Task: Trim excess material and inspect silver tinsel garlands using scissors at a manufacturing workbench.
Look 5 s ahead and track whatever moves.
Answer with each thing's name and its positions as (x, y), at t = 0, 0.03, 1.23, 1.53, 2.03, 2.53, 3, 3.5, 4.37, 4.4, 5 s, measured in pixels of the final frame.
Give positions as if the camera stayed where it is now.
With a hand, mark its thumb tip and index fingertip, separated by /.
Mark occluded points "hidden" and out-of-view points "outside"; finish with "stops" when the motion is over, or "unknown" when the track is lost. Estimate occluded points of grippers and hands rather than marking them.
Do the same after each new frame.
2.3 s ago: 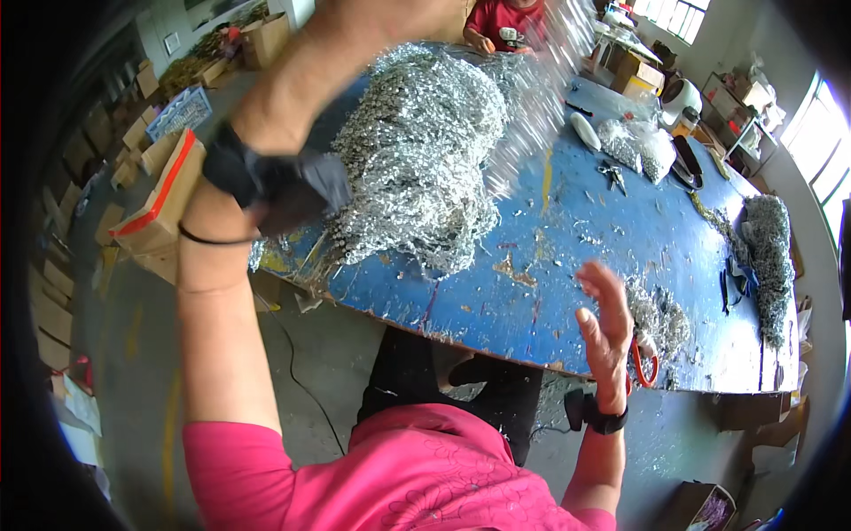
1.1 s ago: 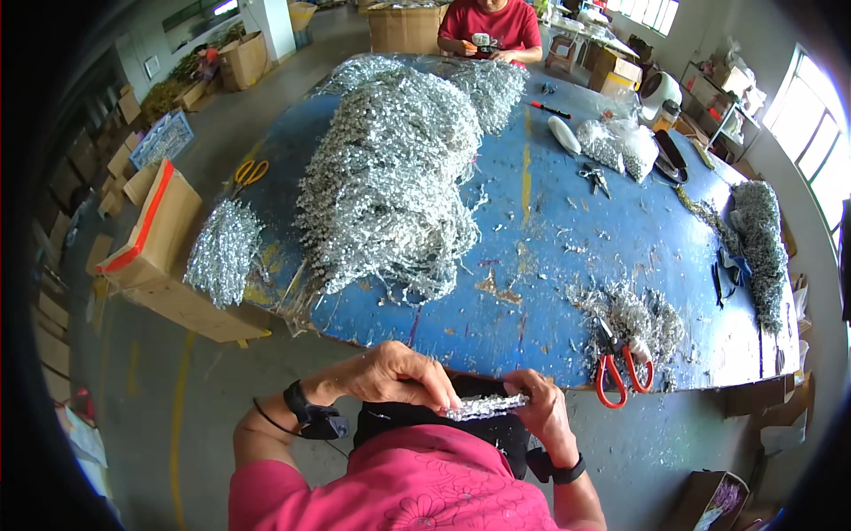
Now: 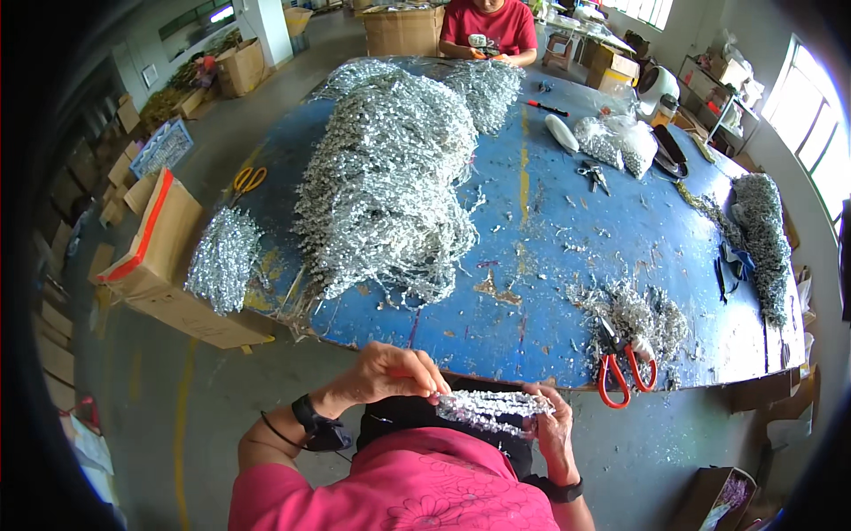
silver tinsel bundle: (489, 408) (488, 410) (469, 398) (489, 396) (471, 346) (465, 349) stops
left hand: (425, 394)/(425, 390) (423, 394)/(425, 391) (422, 375)/(429, 370) (420, 374)/(426, 370) (411, 334)/(415, 329) (398, 337)/(403, 332) (389, 334)/(396, 330) (398, 336)/(401, 332) stops
right hand: (536, 390)/(524, 393) (536, 393)/(521, 401) (493, 431)/(484, 414) (541, 410)/(524, 396) (530, 362)/(528, 346) (525, 366)/(524, 346) (545, 369)/(550, 350) (536, 366)/(535, 348) (527, 369)/(525, 349) stops

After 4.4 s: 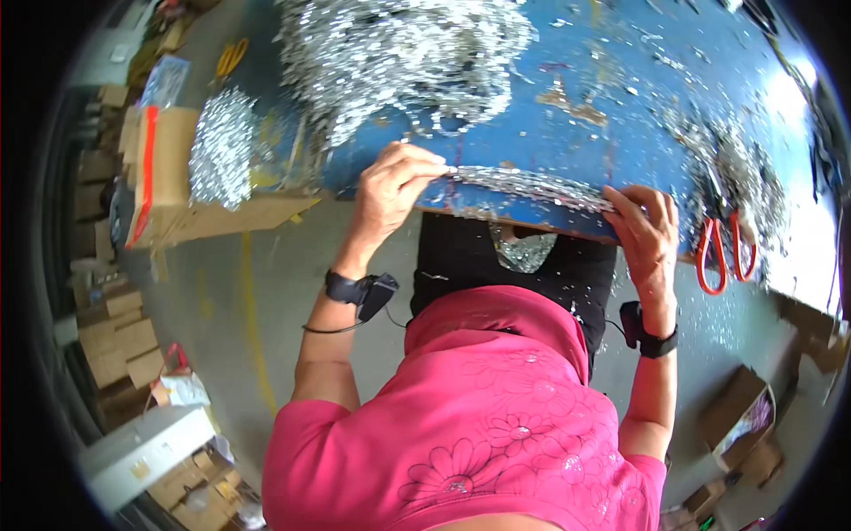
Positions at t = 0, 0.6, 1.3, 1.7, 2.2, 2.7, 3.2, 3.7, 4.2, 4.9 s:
red-handled scissors: (722, 230) (722, 230) (722, 230) (718, 226) (734, 290) (596, 292) (599, 276) stops
left hand: (435, 175)/(439, 170) (433, 178)/(439, 172) (417, 170)/(423, 157) (587, 212)/(595, 179) (577, 202)/(588, 195) (584, 199)/(595, 190) (584, 207)/(596, 197) (579, 204)/(597, 198) (576, 209)/(595, 204) (575, 211)/(592, 204)
right hand: (611, 216)/(611, 189) (610, 220)/(610, 187) (720, 251)/(738, 234) (707, 247)/(734, 223) (720, 304)/(702, 274) (555, 342)/(587, 273) (563, 315)/(588, 259) (572, 290)/(582, 283) (570, 302)/(582, 285) (579, 289)/(580, 287)

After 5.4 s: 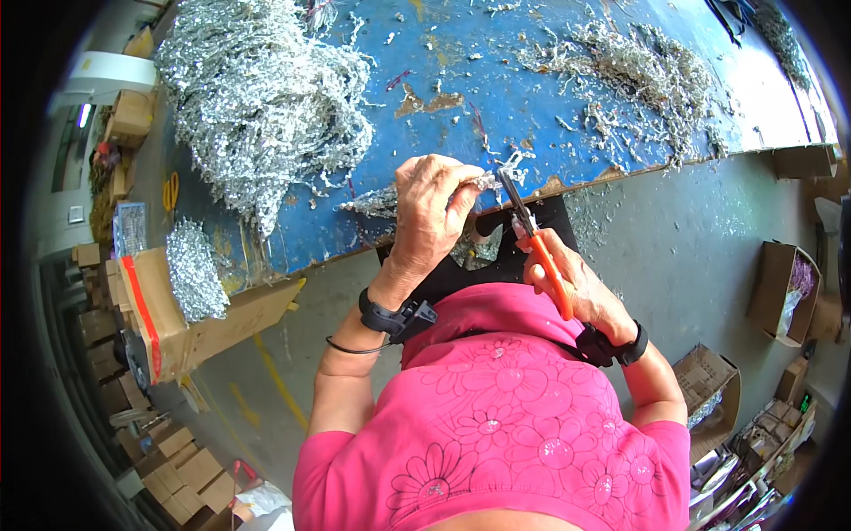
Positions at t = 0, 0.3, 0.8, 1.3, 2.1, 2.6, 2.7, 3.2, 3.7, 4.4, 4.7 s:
silver tinsel bundle: (423, 192) (414, 192) (409, 192) (405, 194) (408, 193) (412, 194) (416, 194) (391, 177) (383, 176) (384, 198) (387, 197)
red-handled scissors: (536, 240) (544, 238) (532, 244) (522, 242) (520, 237) (531, 231) (555, 224) (569, 228) (548, 235) (499, 234) (498, 238)
left hand: (474, 187)/(480, 172) (469, 182)/(470, 166) (462, 180)/(454, 175) (460, 177)/(454, 172) (467, 180)/(463, 174) (461, 175)/(458, 170) (459, 175)/(458, 150) (422, 149)/(423, 144) (408, 148)/(415, 145) (432, 172)/(434, 166) (437, 179)/(440, 172)
right hand: (521, 271)/(529, 251) (538, 266)/(529, 247) (521, 281)/(522, 251) (507, 276)/(522, 253) (506, 265)/(512, 249) (522, 250)/(515, 249) (542, 239)/(530, 237) (560, 241)/(549, 236) (535, 263)/(536, 244) (485, 278)/(516, 203) (484, 276)/(513, 208)

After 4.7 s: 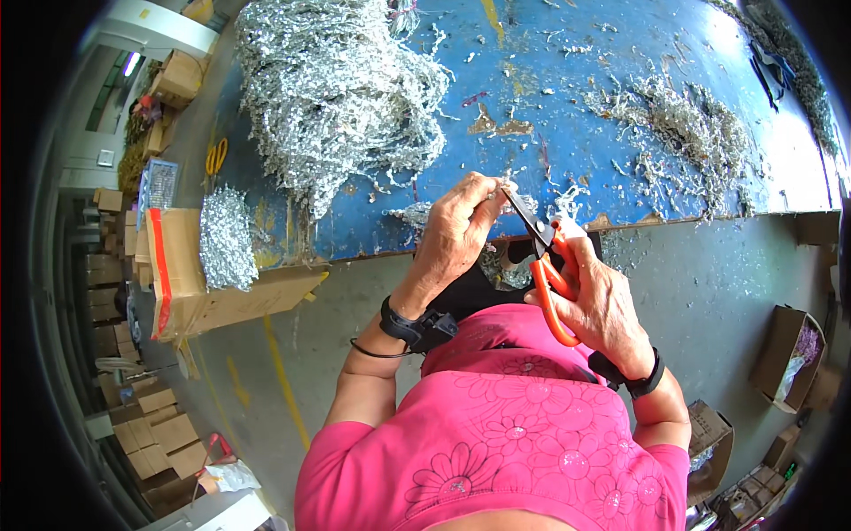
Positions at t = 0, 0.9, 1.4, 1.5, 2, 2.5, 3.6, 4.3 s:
silver tinsel bundle: (452, 206) (457, 206) (458, 212) (458, 213) (469, 219) (482, 230) (466, 216) (472, 223)
red-handled scissors: (547, 262) (566, 274) (549, 269) (553, 262) (578, 256) (560, 190) (535, 254) (539, 252)
left hand: (501, 198)/(503, 192) (498, 191)/(491, 186) (489, 185)/(489, 188) (491, 186)/(490, 189) (479, 187)/(488, 192) (488, 197)/(496, 200) (460, 171)/(479, 178) (472, 179)/(487, 184)
right hand: (529, 295)/(563, 237) (553, 307)/(565, 287) (538, 295)/(556, 284) (538, 290)/(554, 281) (554, 294)/(551, 254) (521, 226)/(537, 192) (516, 297)/(539, 244) (529, 276)/(540, 263)

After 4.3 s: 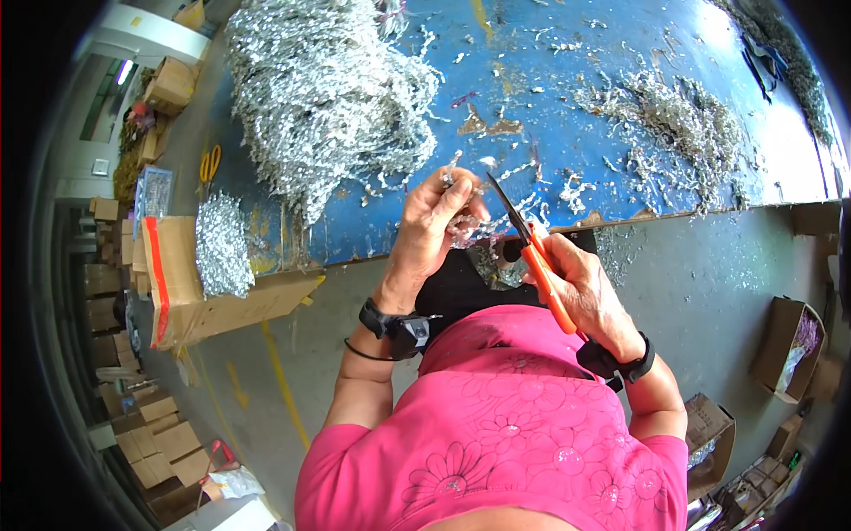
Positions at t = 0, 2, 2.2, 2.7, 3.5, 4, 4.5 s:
silver tinsel bundle: (463, 223) (456, 195) (454, 189) (455, 183) (453, 193) (455, 196) (448, 194)
red-handled scissors: (532, 250) (643, 174) (640, 173) (597, 247) (540, 250) (537, 249) (659, 167)
left hand: (461, 179)/(477, 184) (490, 185)/(484, 177) (485, 173)/(481, 164) (475, 165)/(475, 159) (484, 186)/(482, 182) (489, 191)/(479, 179) (398, 222)/(392, 198)
right hand: (522, 274)/(533, 261) (656, 205)/(671, 186) (658, 200)/(670, 176) (572, 290)/(573, 255) (524, 294)/(552, 231) (537, 269)/(551, 244) (661, 176)/(673, 145)

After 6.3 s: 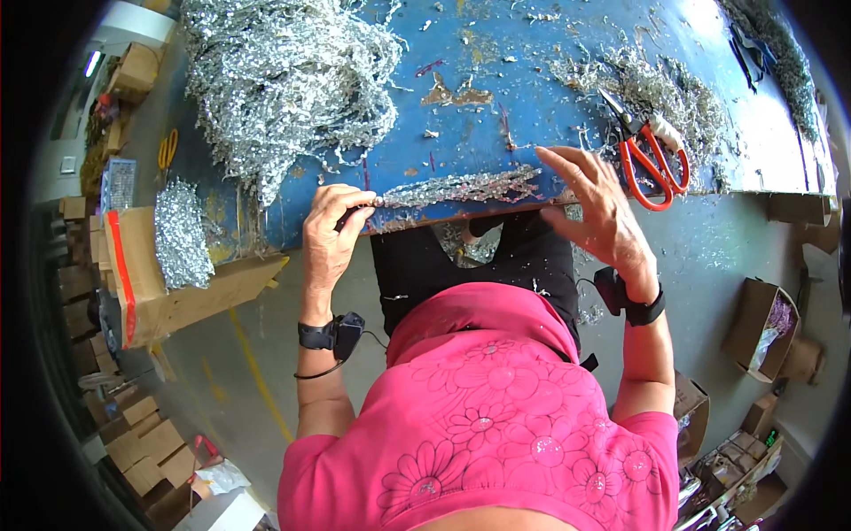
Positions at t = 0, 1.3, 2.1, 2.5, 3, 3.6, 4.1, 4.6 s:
silver tinsel bundle: (459, 187) (455, 186) (264, 277) (191, 217) hidden hidden hidden hidden
silver tinsel bundle: hidden hidden hidden hidden hidden hidden (360, 102) (397, 143)
left hand: (369, 206)/(368, 196) (357, 205)/(359, 195) (210, 247)/(203, 227) (179, 192)/(177, 195) (196, 179)/(189, 176) (303, 178)/(295, 168) (356, 113)/(362, 100) (377, 150)/(386, 127)
right hand: (546, 210)/(541, 149) (574, 195)/(572, 168) (464, 193)/(448, 158) (558, 140)/(556, 123) (556, 150)/(553, 137) (533, 190)/(528, 167) (503, 197)/(497, 173) (406, 160)/(396, 124)

